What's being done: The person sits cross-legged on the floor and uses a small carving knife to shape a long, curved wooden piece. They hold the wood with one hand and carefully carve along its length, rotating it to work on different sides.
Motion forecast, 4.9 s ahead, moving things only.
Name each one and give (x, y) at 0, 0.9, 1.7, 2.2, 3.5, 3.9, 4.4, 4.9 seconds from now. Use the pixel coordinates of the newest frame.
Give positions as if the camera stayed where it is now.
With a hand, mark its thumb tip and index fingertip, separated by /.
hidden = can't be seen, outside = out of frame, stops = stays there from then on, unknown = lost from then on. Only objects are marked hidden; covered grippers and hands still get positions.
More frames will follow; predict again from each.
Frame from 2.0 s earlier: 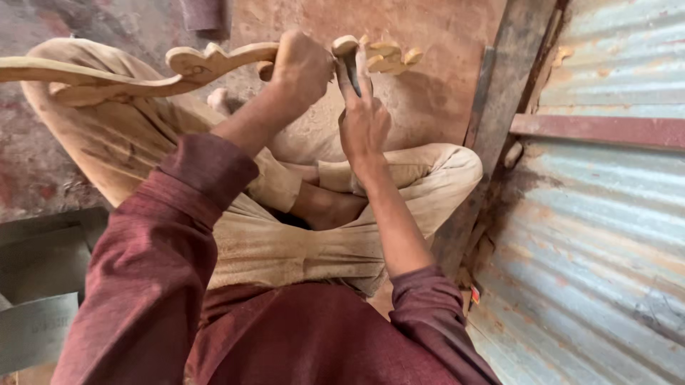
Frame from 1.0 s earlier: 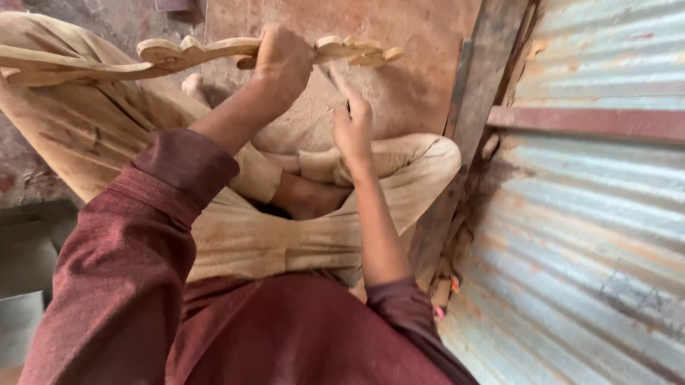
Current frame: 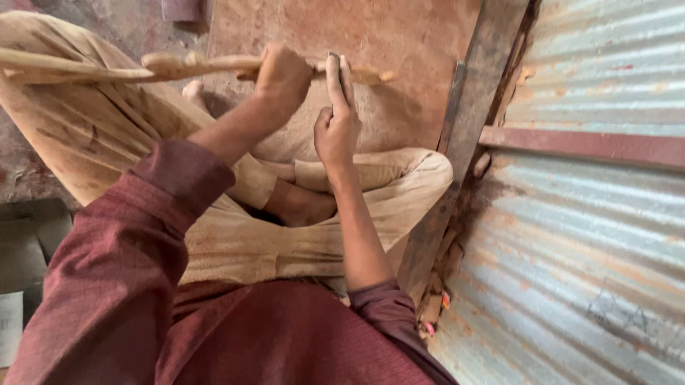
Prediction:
long carved wooden piece: (171, 67) (172, 68) (177, 65) (181, 69) (185, 85) (176, 74) (181, 86) (177, 75)
folded grey sandpaper strip: (337, 71) (322, 69) (333, 125) (335, 116) (337, 80) (327, 64) (360, 126) (336, 117)
left hand: (280, 78)/(276, 74) (297, 85)/(290, 87) (256, 65)/(253, 70) (268, 74)/(261, 77) (278, 80)/(265, 88) (265, 73)/(259, 80) (265, 73)/(251, 86) (267, 76)/(252, 81)
right hand: (336, 109)/(331, 66) (332, 79)/(320, 29) (334, 133)/(345, 112) (345, 122)/(345, 115) (329, 61)/(336, 73) (324, 65)/(332, 72) (345, 114)/(354, 123) (325, 107)/(330, 110)

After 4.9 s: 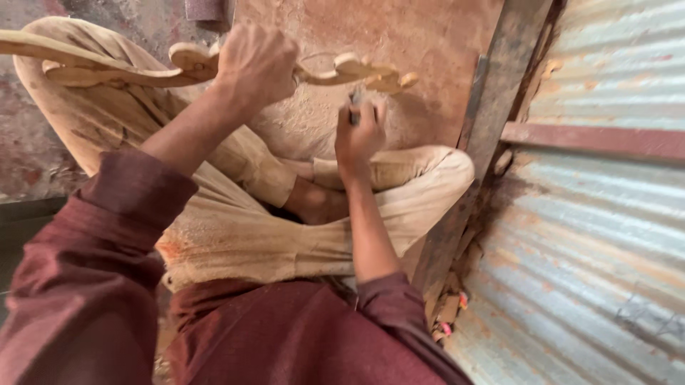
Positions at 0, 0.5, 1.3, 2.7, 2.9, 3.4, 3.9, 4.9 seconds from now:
long carved wooden piece: (193, 62) (201, 71) (191, 67) (183, 64) (185, 64) (184, 62) (175, 59) (175, 68)
folded grey sandpaper strip: (355, 107) (347, 79) (351, 121) (336, 77) (338, 77) (336, 73) (334, 76) (334, 97)
left hand: (285, 62)/(268, 67) (296, 76)/(282, 69) (297, 71)/(278, 67) (284, 63)/(277, 66) (275, 65)/(276, 69) (295, 71)/(278, 66) (288, 60)/(272, 64) (267, 70)/(270, 66)
right hand: (344, 96)/(349, 99) (335, 63)/(349, 48) (354, 96)/(345, 96) (339, 90)/(336, 82) (340, 93)/(340, 88) (339, 92)/(336, 81) (338, 92)/(337, 87) (338, 88)/(339, 80)

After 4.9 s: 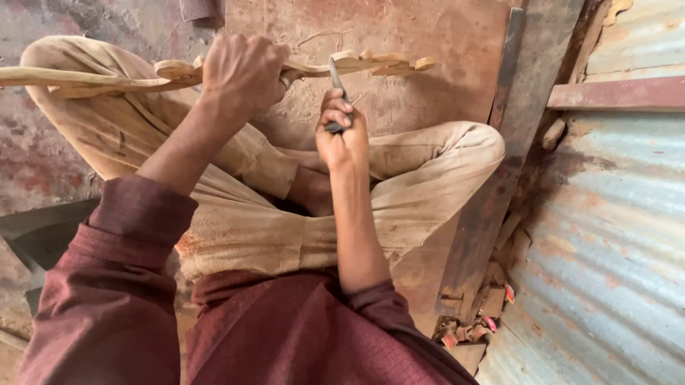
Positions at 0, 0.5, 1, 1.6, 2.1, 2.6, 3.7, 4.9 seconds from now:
long carved wooden piece: (177, 74) (177, 65) (194, 68) (181, 78) (168, 73) (168, 84) (227, 80) (213, 83)
folded grey sandpaper strip: (337, 88) (336, 75) (352, 70) (347, 95) (389, 103) (344, 65) (373, 87) (365, 84)
left hand: (265, 66)/(269, 62) (271, 63)/(271, 62) (298, 72)/(292, 70) (277, 63)/(271, 62) (291, 77)/(263, 70) (286, 78)/(266, 84) (344, 91)/(343, 82) (351, 83)/(345, 76)
right hand: (341, 77)/(341, 68) (339, 80)/(337, 66) (364, 89)/(359, 77) (359, 107)/(352, 88) (377, 112)/(398, 90) (336, 98)/(334, 47) (376, 103)/(382, 68) (368, 103)/(382, 48)

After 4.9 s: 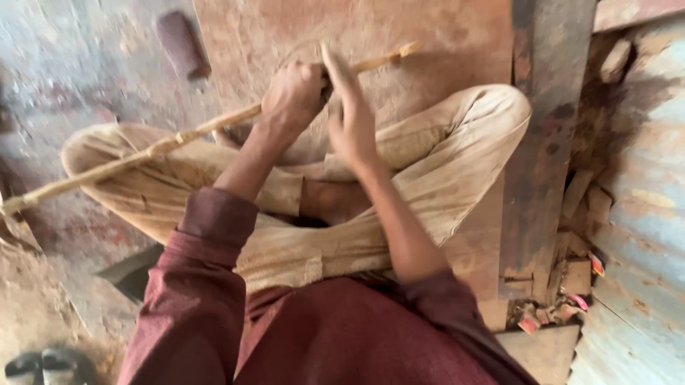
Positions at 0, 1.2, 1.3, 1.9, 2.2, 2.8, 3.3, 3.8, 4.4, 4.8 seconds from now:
long carved wooden piece: (203, 129) (213, 134) (210, 136) (222, 142) (233, 153) (227, 131) (215, 131) (221, 129) (210, 132) (198, 118)
folded grey sandpaper strip: (326, 83) (350, 98) (340, 78) (385, 115) (390, 128) (417, 126) (388, 82) (353, 91) (338, 82) (332, 66)
left hand: (330, 81)/(323, 77) (335, 89)/(330, 83) (334, 97)/(330, 91) (330, 108)/(329, 88) (335, 128)/(337, 104) (336, 100)/(335, 87) (333, 96)/(332, 83) (336, 92)/(336, 82) (333, 96)/(336, 87) (329, 88)/(325, 83)
right hand: (343, 99)/(324, 44) (352, 109)/(344, 55) (346, 111)/(339, 63) (370, 139)/(378, 99) (382, 126)/(382, 101) (412, 127)/(433, 106) (375, 92)/(381, 55) (356, 98)/(348, 72) (346, 95)/(338, 47) (337, 96)/(338, 45)

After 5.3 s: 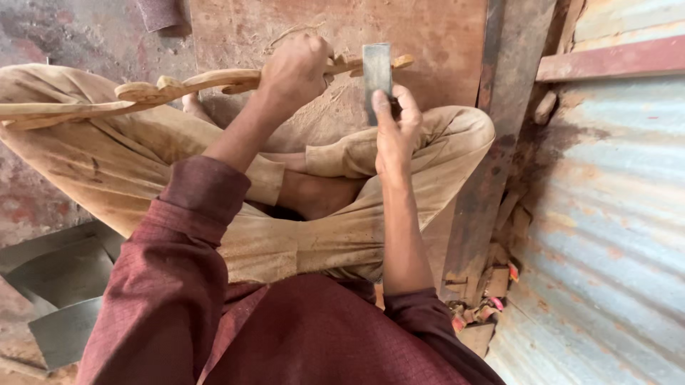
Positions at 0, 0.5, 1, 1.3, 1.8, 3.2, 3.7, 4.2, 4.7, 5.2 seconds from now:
long carved wooden piece: (171, 91) (189, 101) (166, 87) (183, 89) (174, 92) (179, 98) (180, 95) (181, 91) stops
folded grey sandpaper strip: (377, 77) (361, 69) (349, 33) (360, 59) (354, 40) (348, 76) (348, 49) (349, 62) (353, 80) (350, 97)
left hand: (325, 72)/(324, 63) (338, 67)/(332, 64) (333, 60)/(329, 18) (333, 62)/(329, 5) (336, 66)/(327, 12) (333, 60)/(329, 12) (335, 79)/(331, 24) (330, 68)/(331, 5) (328, 69)/(333, 4) (322, 77)/(333, 19)
right hand: (376, 94)/(377, 93) (350, 55)/(363, 60) (345, 33)/(359, 46) (354, 43)/(366, 63) (347, 48)/(361, 69) (341, 51)/(349, 64) (344, 54)/(356, 67) (349, 62)/(361, 87) (354, 66)/(358, 91) (348, 77)/(356, 104)

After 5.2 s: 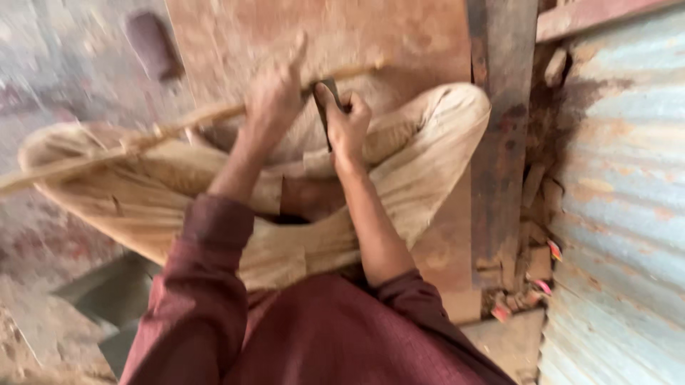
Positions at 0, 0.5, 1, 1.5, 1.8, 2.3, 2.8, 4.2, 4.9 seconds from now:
long carved wooden piece: (171, 129) (166, 128) (171, 139) (142, 142) (136, 156) (132, 165) (139, 164) (141, 162) (135, 161)
folded grey sandpaper strip: (326, 103) (325, 118) (316, 71) (346, 82) (317, 77) (319, 75) (315, 96) hidden (288, 85)
left hand: (298, 89)/(294, 31) (304, 88)/(297, 34) (301, 93)/(284, 38) (269, 101)/(268, 90) (251, 100)/(248, 89) (255, 100)/(252, 91) (254, 100)/(239, 88) (258, 103)/(255, 93) (256, 104)/(252, 93)
right hand: (320, 84)/(334, 108) (317, 91)/(335, 113) (308, 70)/(322, 94) (355, 76)/(350, 68) (310, 75)/(309, 64) (312, 71)/(306, 49) (306, 85)/(298, 67) (306, 101)/(301, 64) (299, 111)/(273, 72)

